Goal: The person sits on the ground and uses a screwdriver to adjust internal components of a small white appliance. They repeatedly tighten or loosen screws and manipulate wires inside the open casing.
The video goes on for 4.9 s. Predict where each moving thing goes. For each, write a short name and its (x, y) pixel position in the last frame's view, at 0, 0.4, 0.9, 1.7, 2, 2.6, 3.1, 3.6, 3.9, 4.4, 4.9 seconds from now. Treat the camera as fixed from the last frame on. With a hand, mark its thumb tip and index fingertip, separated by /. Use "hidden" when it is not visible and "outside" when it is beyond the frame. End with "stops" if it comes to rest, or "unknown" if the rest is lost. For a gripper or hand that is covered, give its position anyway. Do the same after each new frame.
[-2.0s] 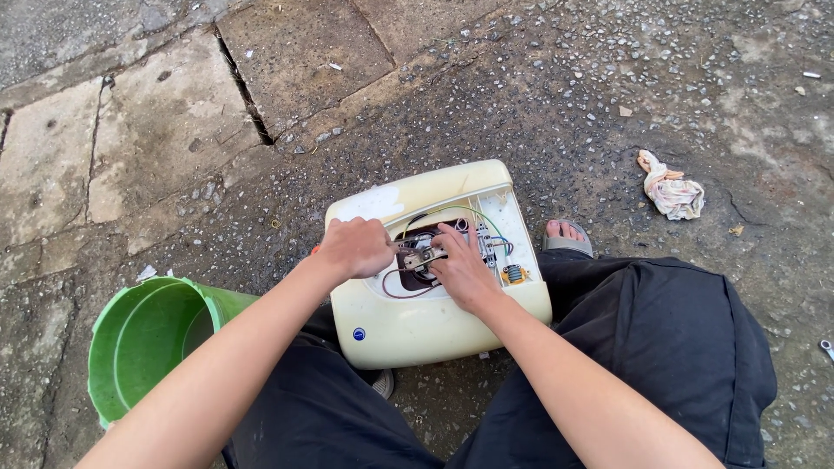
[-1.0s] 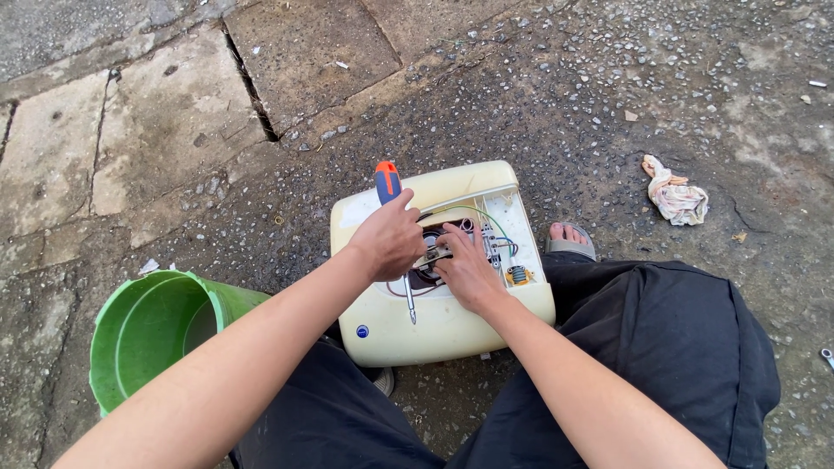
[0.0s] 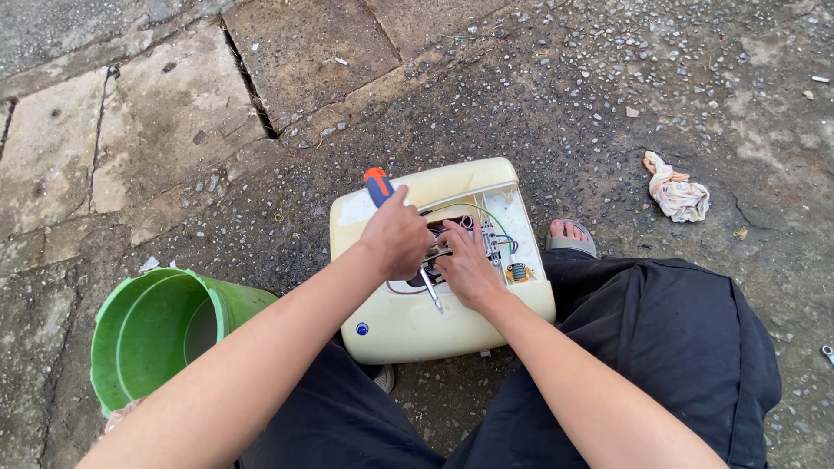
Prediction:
orange and blue screwdriver: (391, 215) (375, 230) (372, 229) (382, 216) (360, 232) (380, 223) (389, 220) (355, 226) (371, 224) (379, 220) (373, 223)
small silver wrench: hidden (403, 240) hidden hidden (405, 245) hidden hidden (394, 265) hidden hidden hidden
left hand: (413, 247)/(411, 249) (387, 243)/(388, 253) (392, 255)/(389, 255) (404, 245)/(399, 243) (396, 244)/(385, 250) (397, 255)/(395, 256) (410, 252)/(412, 252) (378, 257)/(379, 259) (391, 252)/(390, 252) (394, 250)/(393, 250) (399, 248)/(393, 250)

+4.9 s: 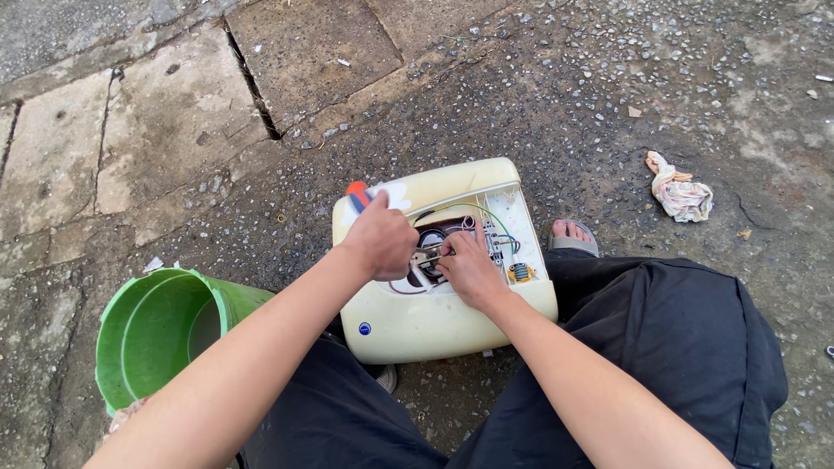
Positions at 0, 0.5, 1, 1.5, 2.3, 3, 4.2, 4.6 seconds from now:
orange and blue screwdriver: (375, 224) (375, 227) (380, 222) (367, 240) (393, 216) (382, 216) (305, 234) (225, 320)
small silver wrench: hidden hidden hidden hidden hidden hidden (358, 262) (237, 278)
left hand: (401, 249)/(396, 251) (394, 258)/(392, 259) (396, 250)/(395, 253) (402, 244)/(394, 247) (403, 250)/(399, 251) (401, 246)/(394, 249) (342, 247)/(335, 259) (235, 300)/(238, 326)

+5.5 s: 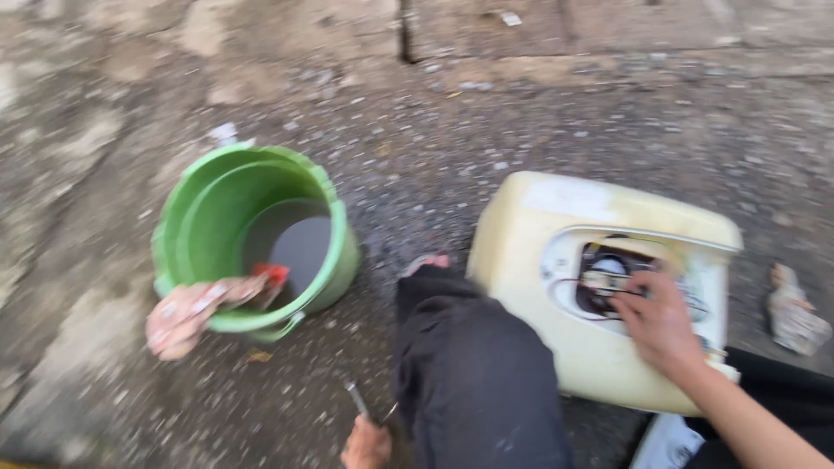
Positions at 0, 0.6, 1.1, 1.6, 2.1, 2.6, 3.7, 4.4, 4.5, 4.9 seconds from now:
metal bracket: (605, 281) (605, 281) (518, 281) stops
left hand: (382, 427)/(372, 427) (323, 348)/(315, 345) (500, 264)/(508, 271) (500, 271)/(507, 277) (508, 269)/(510, 272) (506, 272)/(510, 266) (504, 272)/(507, 273) (503, 300)/(495, 273) (503, 301)/(494, 272) (509, 292)/(502, 267)
right hand: (617, 301)/(619, 299) (518, 298)/(523, 299) (512, 293)/(518, 295) stops

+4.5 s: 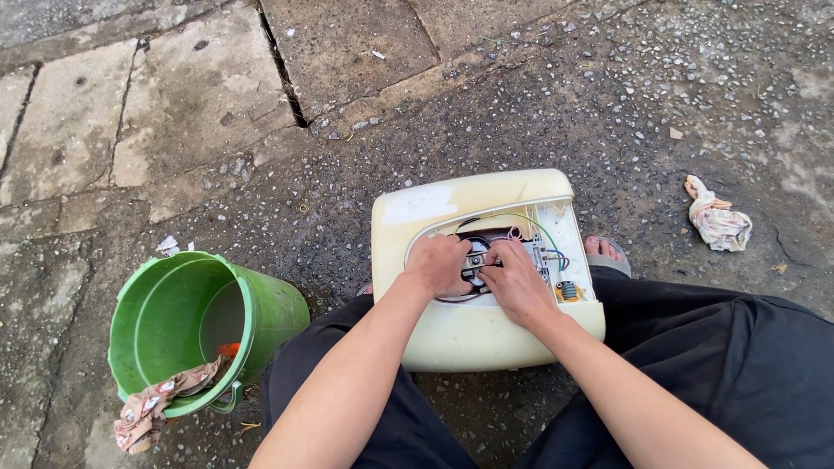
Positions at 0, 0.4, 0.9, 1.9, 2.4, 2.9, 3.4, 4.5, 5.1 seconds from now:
left hand: (469, 284)/(461, 255) (474, 275)/(468, 250) (474, 274)/(473, 250) (474, 269)/(473, 251) (470, 262)/(472, 254) stops

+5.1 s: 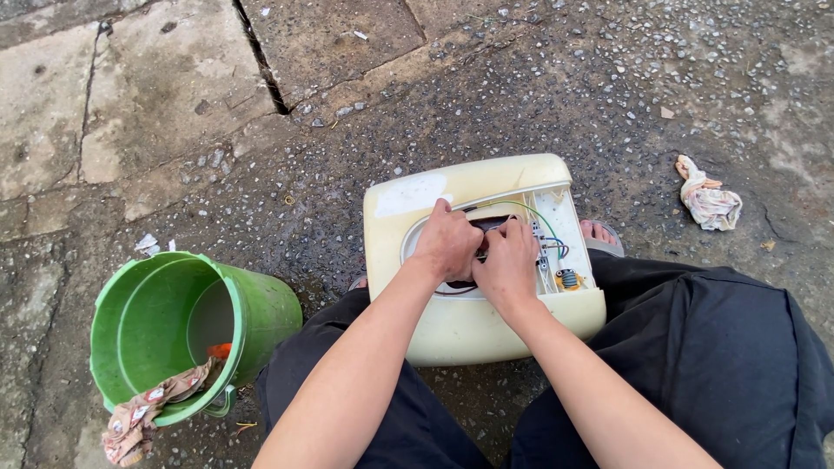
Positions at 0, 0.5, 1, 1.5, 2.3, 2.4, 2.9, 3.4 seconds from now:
right hand: (477, 256)/(486, 255) (477, 257)/(486, 255) (478, 264)/(483, 257) (480, 267)/(485, 258) (479, 267)/(483, 257) (479, 267)/(484, 259) (480, 267)/(483, 255) (502, 269)/(495, 240)

